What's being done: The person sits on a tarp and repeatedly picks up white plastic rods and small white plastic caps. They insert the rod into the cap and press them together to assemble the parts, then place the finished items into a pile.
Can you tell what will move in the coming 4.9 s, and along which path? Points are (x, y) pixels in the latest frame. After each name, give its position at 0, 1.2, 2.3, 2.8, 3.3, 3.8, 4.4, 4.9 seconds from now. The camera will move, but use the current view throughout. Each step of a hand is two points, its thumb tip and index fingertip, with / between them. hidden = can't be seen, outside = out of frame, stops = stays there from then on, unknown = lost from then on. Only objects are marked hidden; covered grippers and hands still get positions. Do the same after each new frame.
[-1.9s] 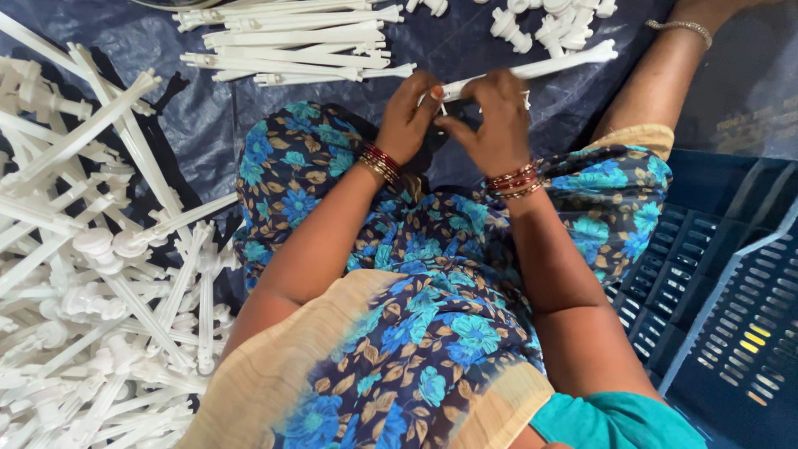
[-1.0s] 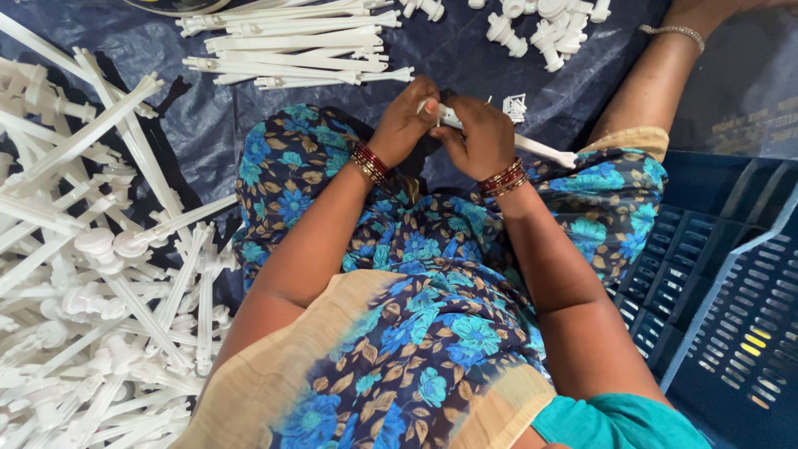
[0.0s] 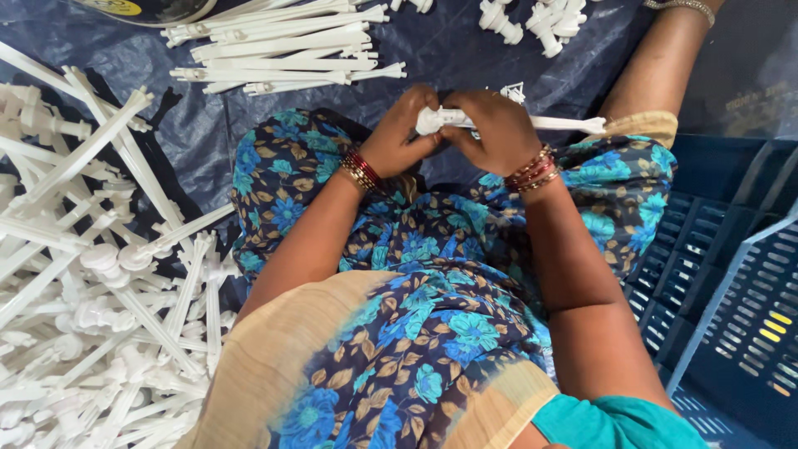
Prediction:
white plastic rod: hidden hidden (557, 111) (490, 134) (503, 126) (516, 118) (472, 35) (477, 29)
white plastic cap: (413, 3) (412, 17) (420, 95) (419, 95) (424, 98) (428, 104) (392, 72) (402, 90)
left hand: (439, 137)/(435, 106) (383, 84)/(366, 77) (434, 105)/(433, 73) (437, 106)/(432, 87) (437, 104)/(436, 84) (439, 109)/(435, 88) (385, 65)/(389, 69) (387, 65)/(397, 70)
right hand: (441, 131)/(450, 109) (420, 31)/outside (552, 98)/(565, 54) (452, 108)/(449, 75) (450, 103)/(445, 85) (451, 105)/(441, 91) (500, 97)/(500, 96) (488, 115)/(485, 110)

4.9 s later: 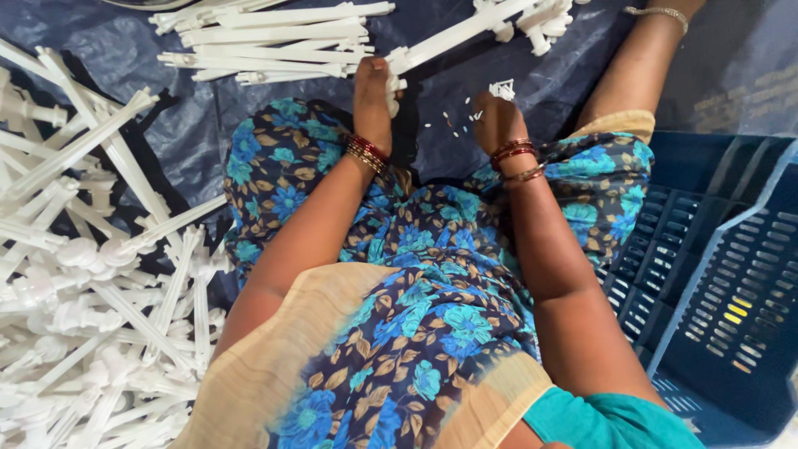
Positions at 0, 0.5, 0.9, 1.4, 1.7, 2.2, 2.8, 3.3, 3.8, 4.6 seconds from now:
white plastic rod: (468, 29) (509, 56) (485, 49) (486, 68) (495, 118) (488, 126) (512, 120) (470, 85) hidden hidden
white plastic cap: (394, 90) (410, 98) hidden hidden hidden hidden (423, 108) (388, 77) hidden hidden
left hand: (379, 65)/(388, 70) (400, 86)/(408, 86) (404, 88)/(408, 84) (409, 83)/(410, 76) (414, 92)/(415, 87) (411, 81)/(414, 82) (449, 123)/(431, 91) (401, 75)/(386, 63) (341, 74)/(342, 72) (358, 77)/(346, 76)
right hand: (480, 115)/(477, 110) (418, 102)/(424, 98) (421, 98)/(422, 106) (418, 100)/(424, 91) (414, 116)/(422, 79) (414, 116)/(425, 88) (441, 121)/(443, 97) (480, 95)/(498, 81) (457, 10)/outside (402, 59)/(401, 52)

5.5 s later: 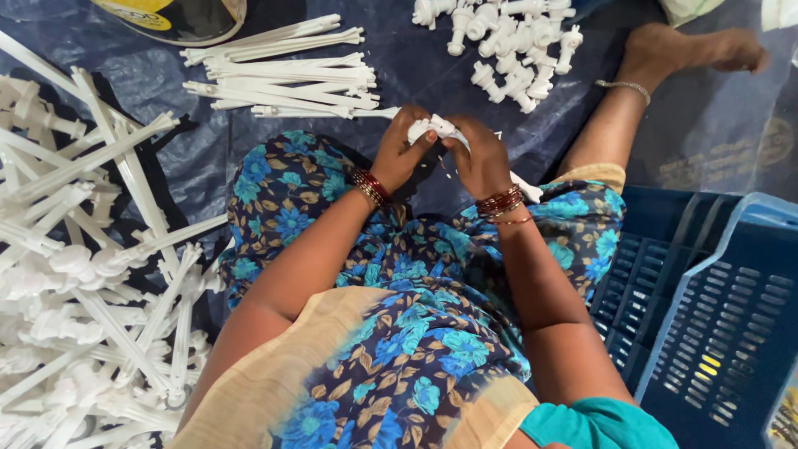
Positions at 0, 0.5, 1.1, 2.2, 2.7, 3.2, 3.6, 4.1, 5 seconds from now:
white plastic rod: (490, 160) (497, 147) (511, 137) (463, 71) (462, 64) (508, 75) (507, 75) (492, 81) (500, 77)
white plastic cap: (419, 130) (424, 132) (426, 132) (400, 110) (397, 121) (415, 125) (415, 126) hidden hidden
left hand: (434, 133)/(428, 119) (438, 135)/(435, 119) (436, 136)/(433, 120) (393, 106)/(395, 106) (384, 98)/(390, 104) (405, 110)/(411, 111) (408, 111)/(412, 112) (421, 114)/(419, 110) (421, 120)/(423, 113)
right hand: (448, 139)/(448, 121) (452, 137)/(449, 118) (453, 135)/(445, 118) (520, 101)/(527, 93) (483, 119)/(488, 119) (426, 122)/(427, 112) (422, 124)/(425, 118) (432, 123)/(432, 122) (432, 126)/(430, 133)

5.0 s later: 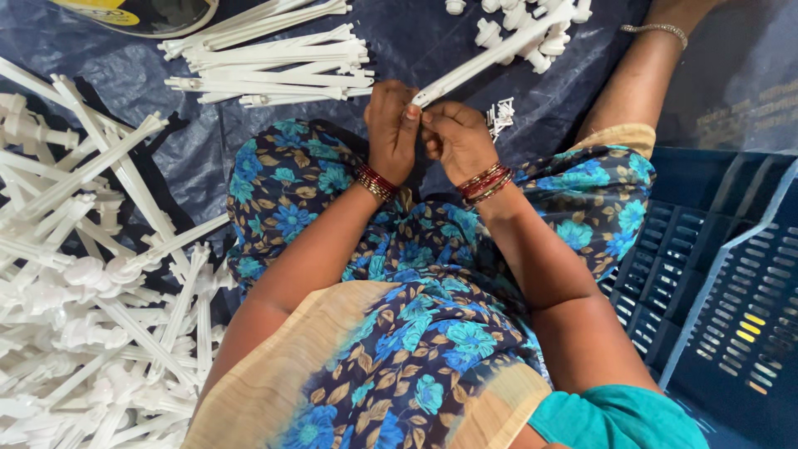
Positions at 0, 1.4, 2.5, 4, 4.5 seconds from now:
white plastic rod: (496, 52) (497, 146) hidden (528, 136) (482, 49)
white plastic cap: hidden (420, 122) (447, 160) (436, 135) (400, 2)
left hand: (413, 107)/(416, 98) (439, 131)/(420, 112) (461, 166)/(451, 151) (443, 145)/(442, 119) (394, 96)/(380, 91)
right hand: (426, 111)/(425, 119) (434, 129)/(433, 114) (454, 172)/(461, 167) (453, 144)/(455, 122) (509, 103)/(520, 79)

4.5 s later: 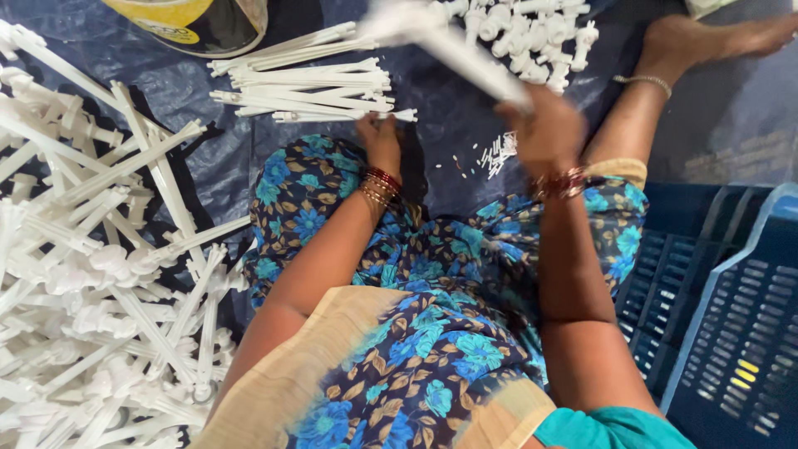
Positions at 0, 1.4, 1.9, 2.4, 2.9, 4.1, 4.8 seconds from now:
white plastic rod: hidden (479, 33) (527, 90) (511, 120) (513, 116) (512, 119) (502, 122)
left hand: (391, 111)/(378, 105) (450, 122)/(424, 84) (441, 113)/(436, 99) (451, 115)/(445, 97) stops
right hand: (499, 116)/(509, 92) (488, 95)/(501, 60) (519, 98)/(528, 74) (471, 112)/(467, 90) stops

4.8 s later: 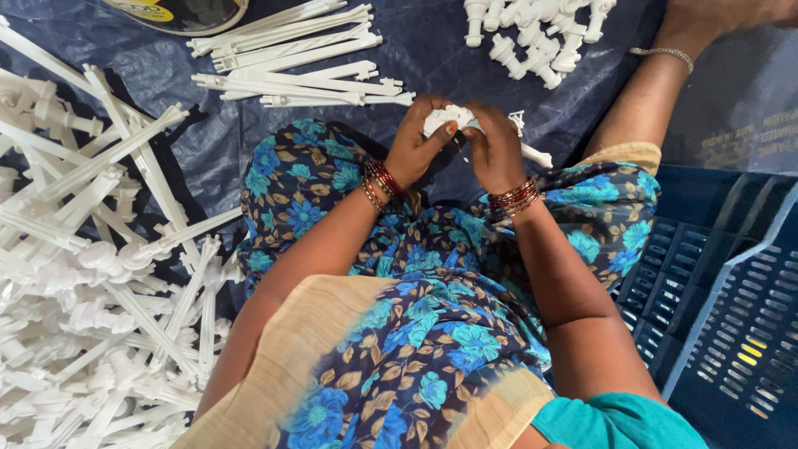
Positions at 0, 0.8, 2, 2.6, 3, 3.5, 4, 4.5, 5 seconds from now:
white plastic rod: (504, 140) (528, 133) (462, 54) (516, 52) (514, 56) (499, 64) (493, 147) (487, 150) (418, 93)
white plastic cap: (435, 122) (437, 129) (406, 123) (417, 123) (418, 125) (419, 122) (420, 119) (420, 125) (319, 62)
left hand: (453, 126)/(450, 108) (456, 133)/(450, 114) (396, 99)/(401, 100) (412, 106)/(419, 108) (413, 110)/(420, 111) (419, 114)/(422, 111) (427, 117)/(427, 115) (438, 125)/(423, 116) (376, 115)/(368, 111)
right hand: (470, 127)/(465, 104) (474, 131)/(464, 115) (497, 124)/(503, 124) (430, 119)/(431, 109) (428, 122)/(428, 121) (432, 120)/(433, 124) (426, 139)/(438, 114) (431, 132)/(430, 113) (460, 125)/(466, 107)

